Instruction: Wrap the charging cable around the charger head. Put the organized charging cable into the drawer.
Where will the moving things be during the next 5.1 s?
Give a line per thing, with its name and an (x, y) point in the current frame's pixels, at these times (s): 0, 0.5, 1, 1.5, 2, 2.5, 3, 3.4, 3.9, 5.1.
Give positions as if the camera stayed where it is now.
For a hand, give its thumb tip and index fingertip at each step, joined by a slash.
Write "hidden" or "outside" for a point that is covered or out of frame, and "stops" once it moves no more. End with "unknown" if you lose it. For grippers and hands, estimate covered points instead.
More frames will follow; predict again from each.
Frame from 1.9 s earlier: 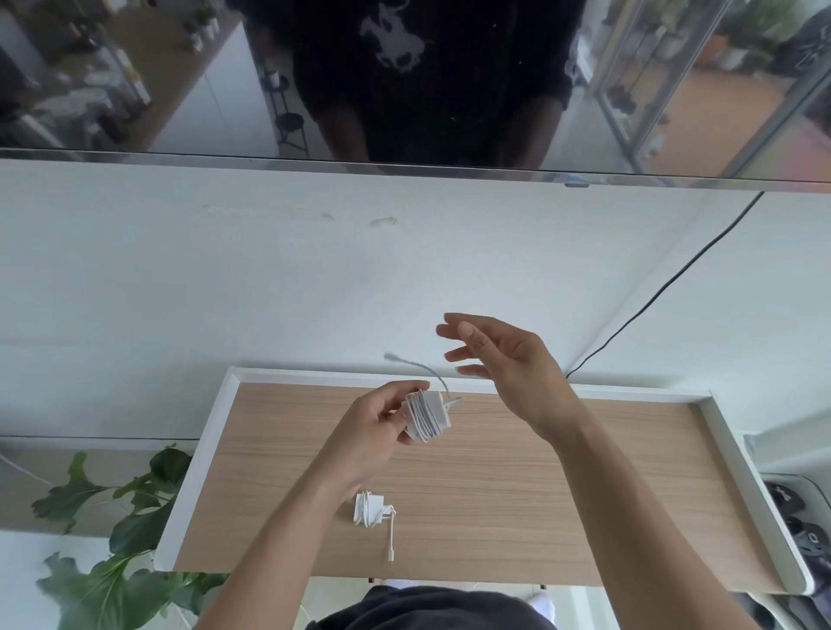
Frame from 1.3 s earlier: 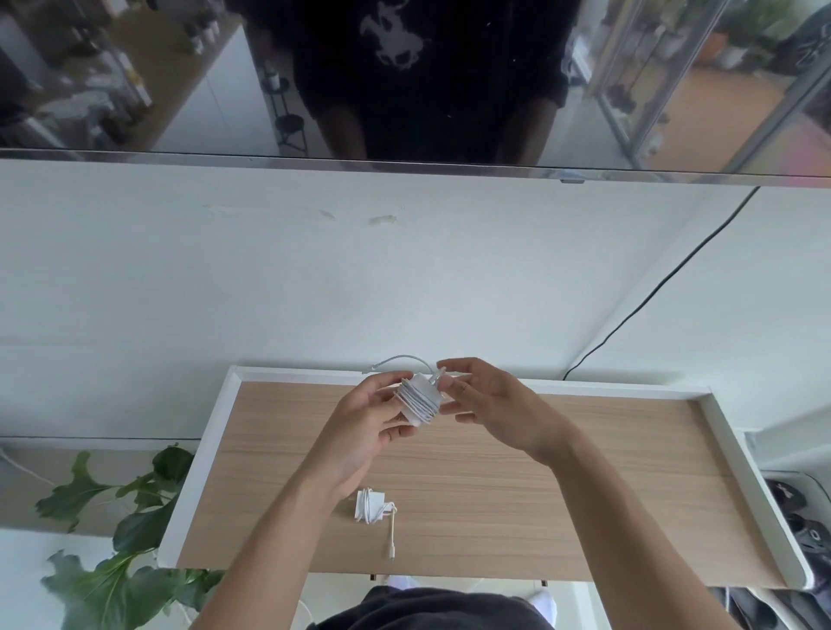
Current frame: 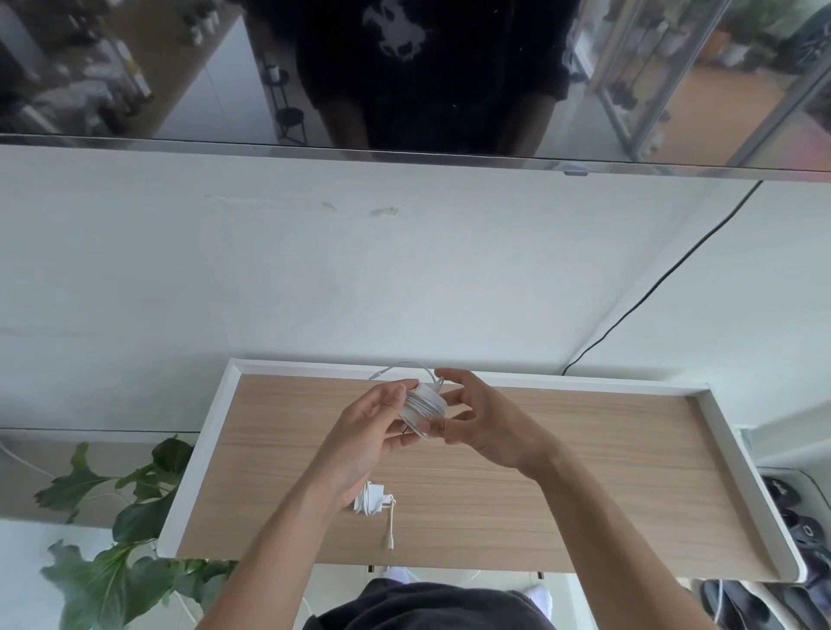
white charger with wrapped cable: (423, 407) (429, 425) (435, 448) (440, 462) (433, 464) stops
left hand: (403, 391)/(421, 386) (404, 441)/(424, 409) (422, 457)/(428, 433) (429, 470)/(437, 452) (425, 467)/(416, 445) (414, 479)/(417, 458) (444, 580)/(448, 556) (411, 594)/(403, 570) (403, 605)/(395, 577) (401, 605)/(394, 597)
right hand: (418, 423)/(434, 370) (418, 445)/(436, 393) (427, 465)/(441, 424) (427, 476)/(441, 442) (426, 483)/(444, 439) (459, 507)/(478, 467) (516, 583)/(524, 552) (521, 595)/(536, 572) (526, 597)/(551, 574) (548, 610)/(557, 583)

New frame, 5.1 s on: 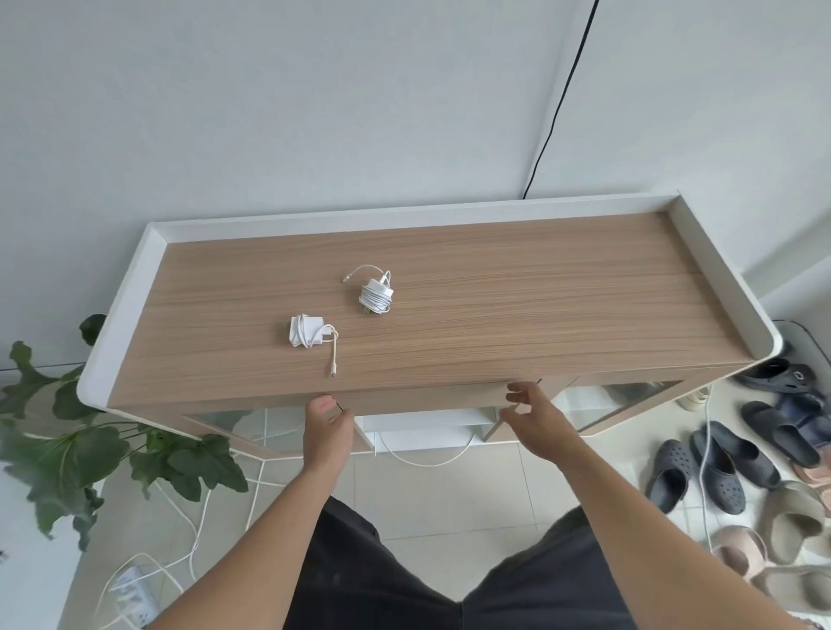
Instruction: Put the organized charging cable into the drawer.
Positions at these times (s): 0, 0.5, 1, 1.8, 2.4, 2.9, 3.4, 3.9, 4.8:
white charger with wrapped cable: (377, 296) (377, 296) (377, 296) (377, 296) (377, 296) (377, 296) (377, 296) (371, 296) (431, 384)
white charger with wrapped cable: (308, 331) (308, 331) (308, 331) (308, 331) (308, 331) (308, 331) (308, 331) (316, 329) (360, 404)
white drawer with wooden front: (428, 397) (428, 397) (433, 397) (433, 398) (433, 411) (426, 432) (425, 446) stops
left hand: (348, 423)/(341, 419) (338, 414)/(334, 399) (342, 419)/(335, 419) (331, 434)/(332, 400) (342, 427)/(338, 394) (347, 439)/(350, 422) (310, 345)/(294, 325) (325, 338)/(313, 313) (375, 411)/(366, 383)
right hand: (504, 410)/(515, 391) (512, 393)/(538, 386) (528, 392)/(547, 383) (525, 402)/(541, 387) (502, 415)/(512, 390) (474, 422)/(481, 407) (401, 328)/(415, 299) (364, 314)/(368, 265) (422, 403)/(427, 362)

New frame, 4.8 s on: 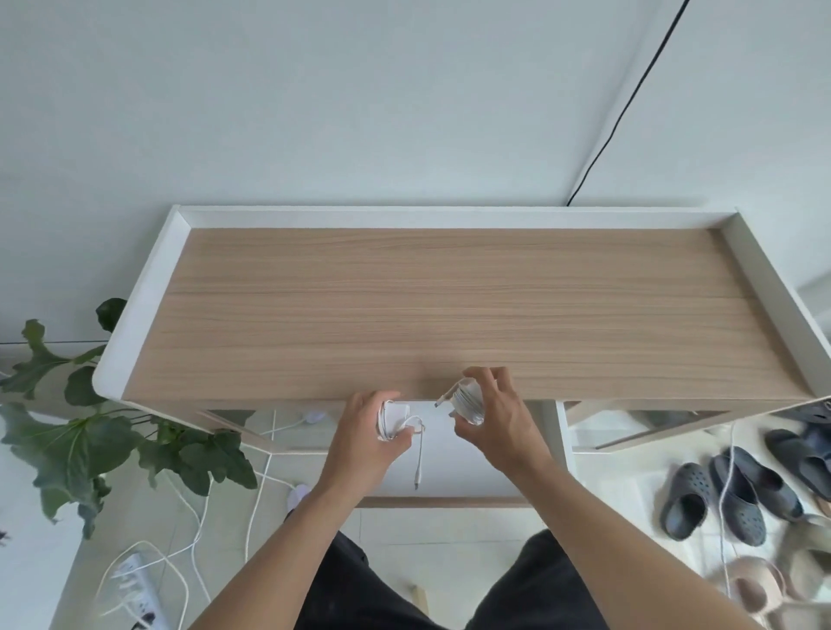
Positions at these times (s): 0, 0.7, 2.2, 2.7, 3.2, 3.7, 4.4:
white charger with wrapped cable: (467, 401) (481, 453) (482, 460) (482, 460) hidden hidden hidden
white charger with wrapped cable: (393, 418) (419, 446) (433, 457) (433, 457) hidden hidden hidden
white drawer with wooden front: (448, 468) (448, 468) (469, 483) (461, 435) (454, 410) hidden hidden
left hand: (409, 428)/(400, 395) (431, 453)/(418, 425) (442, 532)/(431, 403) (437, 454)/(412, 366) (429, 367)/(412, 328) (437, 331)/(408, 295) (438, 324)/(412, 286)
right hand: (457, 421)/(465, 378) (474, 470)/(485, 430) (489, 526)/(503, 402) (482, 444)/(499, 367) (479, 367)/(493, 333) (469, 327)/(493, 295) (466, 305)/(495, 275)

